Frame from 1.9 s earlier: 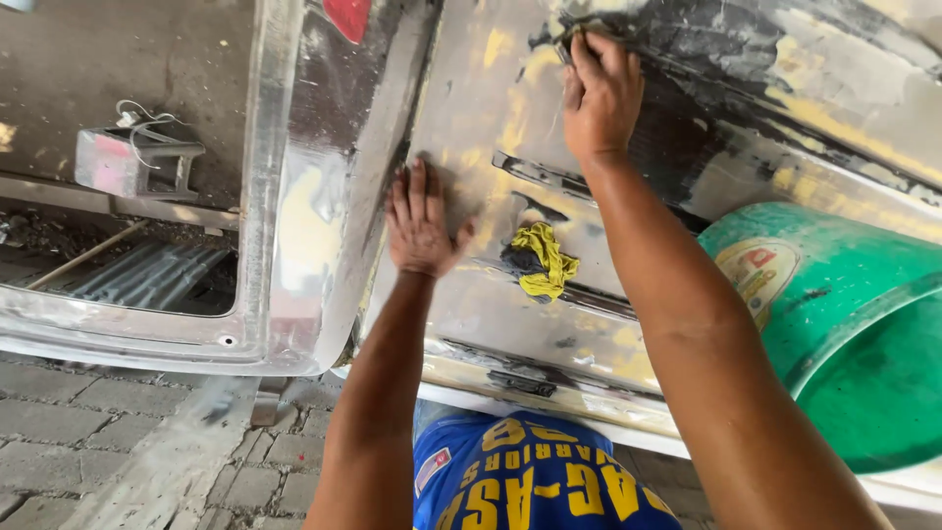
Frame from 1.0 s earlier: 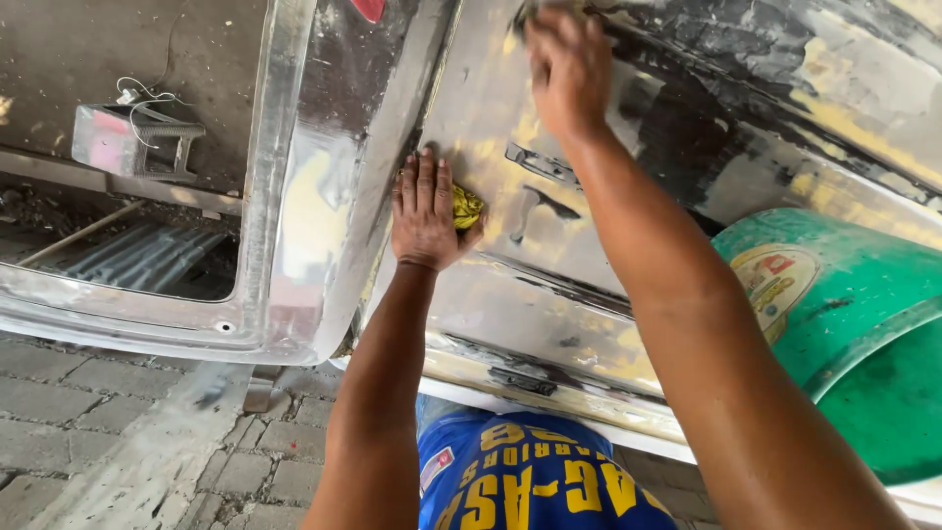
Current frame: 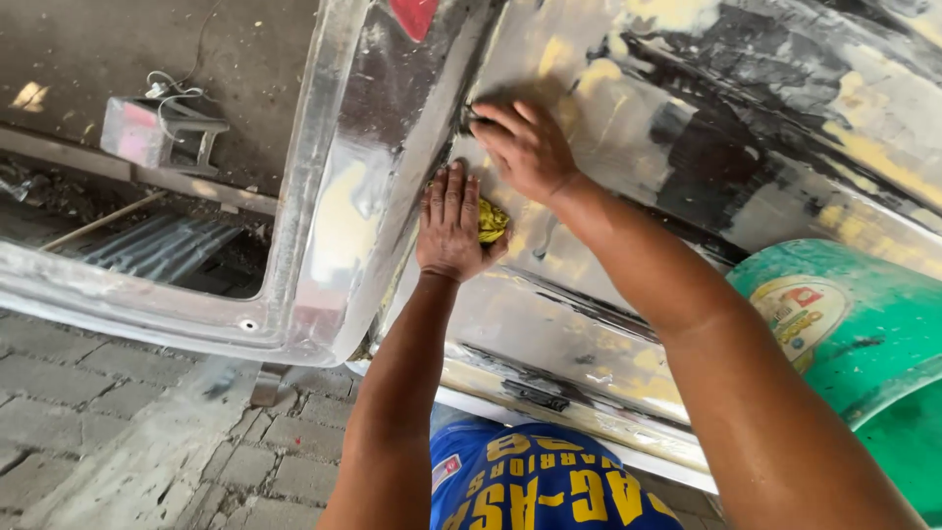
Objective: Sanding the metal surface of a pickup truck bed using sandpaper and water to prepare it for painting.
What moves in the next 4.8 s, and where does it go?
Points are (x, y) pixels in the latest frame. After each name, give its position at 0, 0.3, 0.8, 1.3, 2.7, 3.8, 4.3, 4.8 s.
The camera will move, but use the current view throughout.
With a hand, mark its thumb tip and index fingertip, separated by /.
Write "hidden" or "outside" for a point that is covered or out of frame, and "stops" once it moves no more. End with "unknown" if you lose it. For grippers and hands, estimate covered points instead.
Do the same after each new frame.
yellow rag: (487, 221) (482, 222) (472, 197) (693, 183) (460, 189) (429, 289) (419, 295) (322, 361)
dark folded sandpaper: (468, 118) (488, 66) (560, 222) (557, 232) (554, 227) (555, 234) (558, 226) (443, 298)
left hand: (505, 230)/(467, 173) (504, 230)/(466, 175) (516, 215)/(477, 174) (697, 251)/(722, 196) (493, 216)/(470, 173) (443, 313)/(439, 283) (442, 320)/(432, 281) (332, 369)/(304, 346)
right hand: (504, 126)/(497, 121) (495, 97)/(488, 94) (566, 249)/(570, 226) (550, 272)/(559, 239) (555, 262)/(559, 235) (553, 264)/(559, 238) (552, 258)/(557, 234) (451, 318)/(444, 301)

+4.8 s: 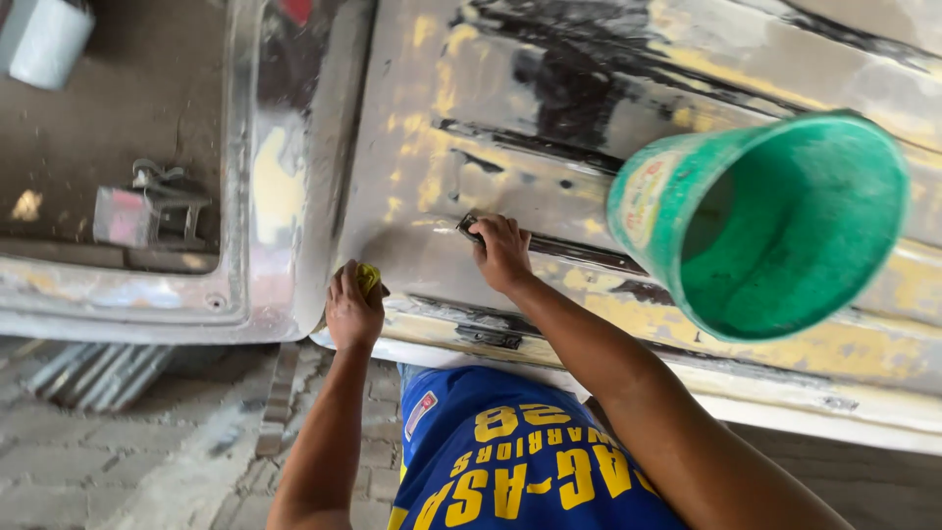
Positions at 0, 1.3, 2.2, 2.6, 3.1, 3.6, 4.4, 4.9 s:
dark folded sandpaper: (471, 227) hidden hidden hidden (754, 183) (785, 183) (813, 177) (831, 182)
left hand: (373, 283)/(352, 259) (632, 194)/(626, 184) (728, 221)/(736, 204) (729, 222)/(732, 215) (743, 174)/(760, 156) (768, 185)/(772, 166) (789, 177)/(816, 161) (790, 201)/(816, 191)
right hand: (477, 247)/(471, 228) (637, 164)/(644, 152) (639, 191)/(646, 184) (673, 176)/(685, 165) (737, 191)/(761, 175) (788, 200)/(812, 167) (816, 194)/(821, 188) (820, 193)/(817, 200)

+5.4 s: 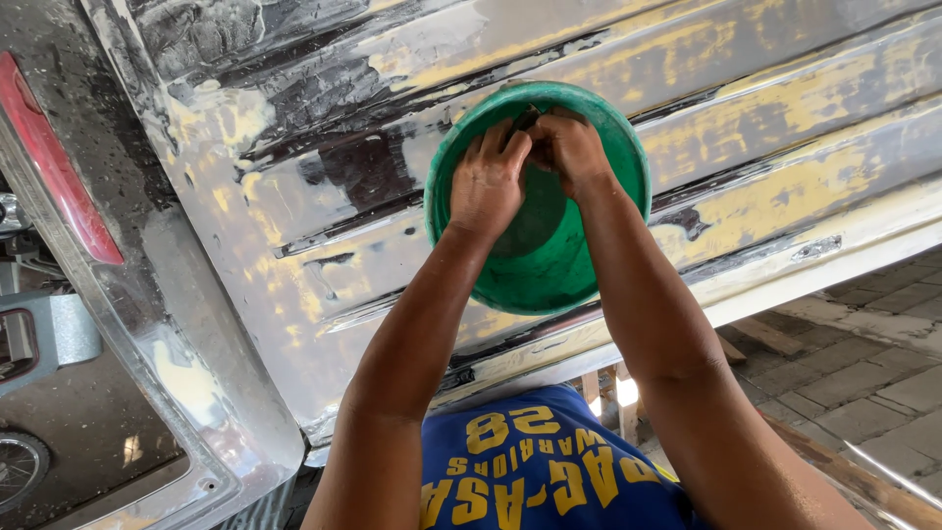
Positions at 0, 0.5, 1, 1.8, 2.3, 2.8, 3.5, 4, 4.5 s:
yellow rag: hidden hidden hidden hidden (552, 157) (322, 181) (289, 176) (387, 281) (415, 173)
dark folded sandpaper: (525, 121) (515, 127) (527, 121) (526, 117) (473, 142) (232, 229) (307, 327) (307, 289) (348, 247)
left hand: (521, 153)/(523, 144) (513, 155)/(506, 148) (526, 149)/(518, 141) (526, 146)/(516, 138) (486, 167)/(472, 171) (252, 249)/(244, 259) (325, 334)/(316, 343) (323, 300)/(315, 299) (369, 268)/(365, 260)
right hand: (537, 125)/(542, 130) (542, 118)/(531, 132) (544, 147)/(533, 143) (566, 160)/(562, 153) (562, 184)/(557, 139) (322, 148)/(315, 120) (302, 208)/(281, 165) (406, 298)/(394, 287) (420, 190)/(409, 160)

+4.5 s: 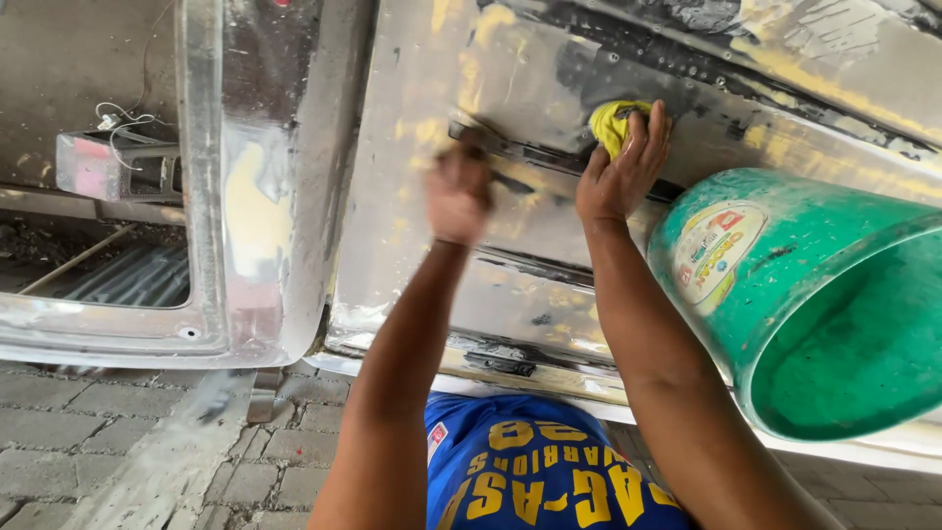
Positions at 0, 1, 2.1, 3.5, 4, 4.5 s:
yellow rag: (615, 127) (604, 106) stops
dark folded sandpaper: (473, 141) (472, 55) (585, 60) (523, 112) (484, 100) (524, 111)
left hand: (476, 181)/(480, 170) (471, 87)/(470, 76) (575, 88)/(590, 70) (509, 148)/(529, 130) (477, 129)/(500, 123) (510, 148)/(539, 133)
right hand: (598, 145)/(628, 110) (589, 113)/(618, 84) (584, 116)/(614, 86) (587, 117)/(613, 86) stops

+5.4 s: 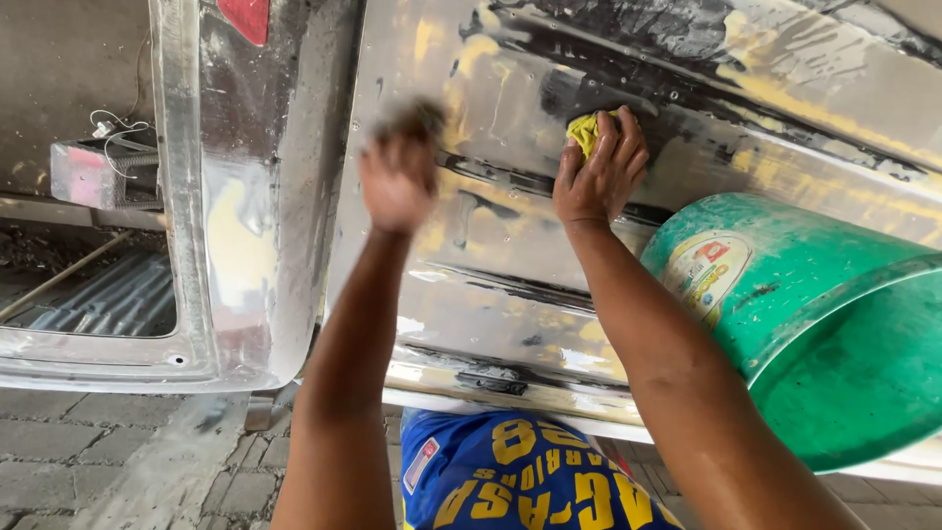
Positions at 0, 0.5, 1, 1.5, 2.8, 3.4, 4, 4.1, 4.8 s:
yellow rag: (587, 132) (503, 133) (503, 126) (506, 123) (510, 121) (504, 128) (511, 127) stops
dark folded sandpaper: (419, 119) (411, 100) (424, 87) (458, 46) (423, 148) (390, 80) (391, 18) (383, 51) (396, 239)
left hand: (421, 157)/(424, 134) (416, 136)/(419, 106) (428, 120)/(435, 100) (466, 84)/(468, 57) (427, 171)/(432, 156) (403, 118)/(402, 86) (405, 54)/(401, 23) (396, 103)/(389, 61) (395, 263)/(398, 243)
right hand: (572, 139)/(599, 111) (491, 146)/(511, 96) (492, 144)/(509, 94) (493, 145)/(512, 93) (490, 147)/(508, 97) (490, 148)/(509, 98) (493, 149)/(509, 98) stops

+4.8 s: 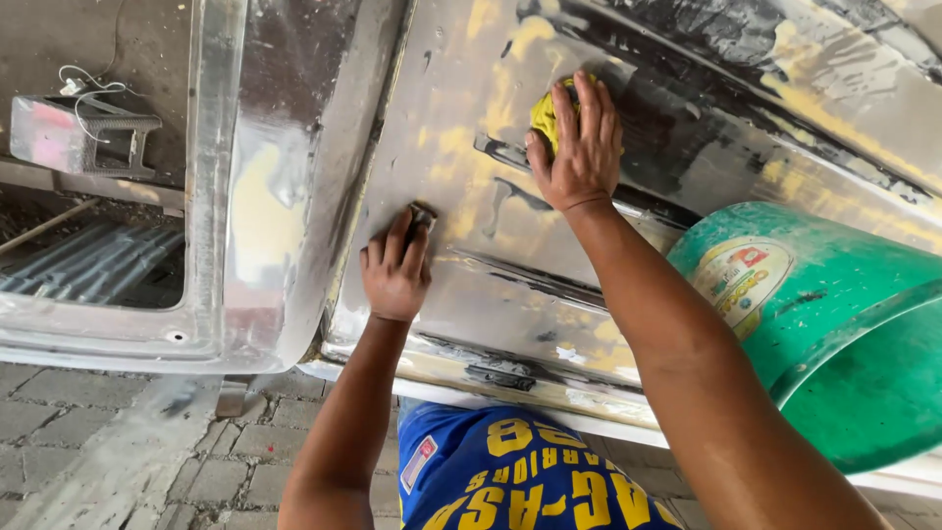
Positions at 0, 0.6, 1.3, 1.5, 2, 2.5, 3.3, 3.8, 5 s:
yellow rag: (552, 113) (601, 192) (595, 234) (595, 235) (593, 237) (598, 237) (598, 238) (514, 208) (505, 208)
dark folded sandpaper: (419, 221) (438, 200) (554, 206) (483, 154) (458, 148) (473, 123) (395, 159) (431, 99) (396, 179)
left hand: (416, 246)/(422, 225) (432, 236)/(437, 217) (551, 228)/(560, 211) (501, 195)/(495, 175) (491, 178)/(494, 159) (483, 156)/(487, 136) (410, 191)/(404, 179) (424, 148)/(427, 120) (395, 217)/(400, 184)
right hand: (532, 136)/(555, 85) (576, 210)/(605, 179) (576, 248)/(608, 214) (579, 248)/(609, 214) (578, 248)/(609, 216) (579, 251)/(609, 217) (575, 248)/(607, 215) (498, 231)/(514, 189) (490, 232)/(508, 186)

